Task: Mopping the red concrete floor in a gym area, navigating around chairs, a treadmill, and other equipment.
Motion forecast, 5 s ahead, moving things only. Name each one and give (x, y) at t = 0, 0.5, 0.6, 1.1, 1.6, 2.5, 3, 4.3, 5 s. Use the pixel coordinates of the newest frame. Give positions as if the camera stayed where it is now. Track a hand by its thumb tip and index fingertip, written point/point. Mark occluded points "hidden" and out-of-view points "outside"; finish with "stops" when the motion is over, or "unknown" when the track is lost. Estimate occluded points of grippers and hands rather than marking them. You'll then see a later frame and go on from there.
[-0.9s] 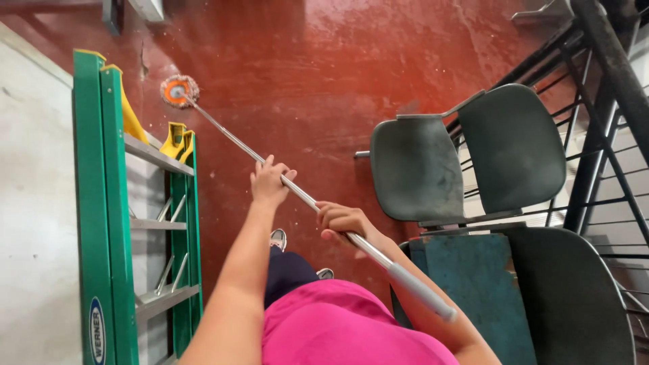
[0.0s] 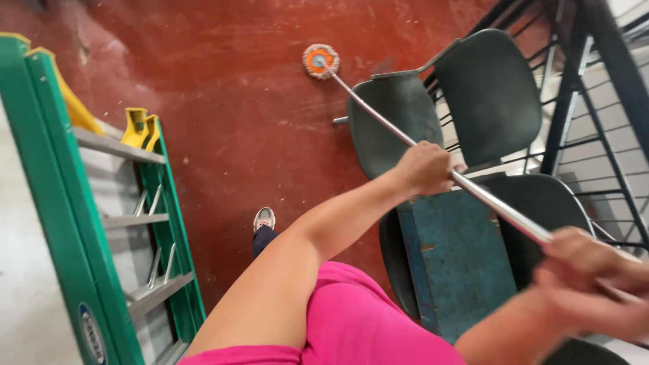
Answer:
spin mop with orange head and metal handle: (408, 142) (263, 149) (252, 142) (319, 145) (360, 137) (133, 147) (120, 108) outside outside
left hand: (451, 170)/(443, 175) (306, 154)/(304, 159) (295, 141)/(290, 151) (371, 173)/(375, 168) (382, 165)/(389, 163) (214, 137)/(211, 142) (195, 110)/(189, 113) (172, 0)/(170, 9) outside
right hand: (627, 290)/(601, 283) (410, 177)/(393, 203) (366, 166)/(366, 199) (516, 267)/(513, 279) (480, 241)/(465, 262) (274, 180)/(266, 201) (206, 126)/(224, 153) outside outside

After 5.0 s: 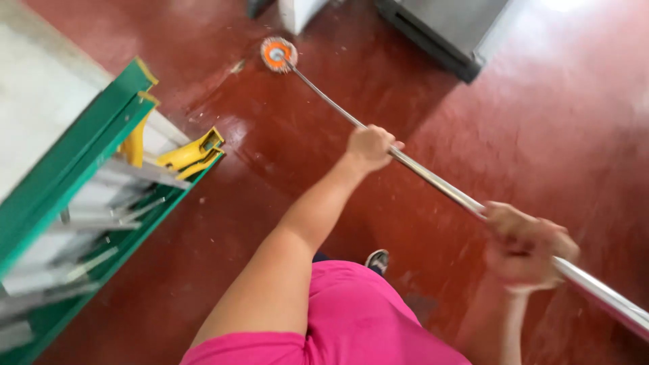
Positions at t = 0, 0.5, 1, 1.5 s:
spin mop with orange head and metal handle: (365, 130) (324, 142) (326, 113) (326, 89)
left hand: (395, 146)/(380, 151) (345, 145)/(348, 159) (361, 120)/(351, 128) (356, 98)/(348, 100)
right hand: (522, 228)/(528, 252) (516, 208)/(512, 234) (411, 172)/(427, 131) (477, 63)/(456, 99)

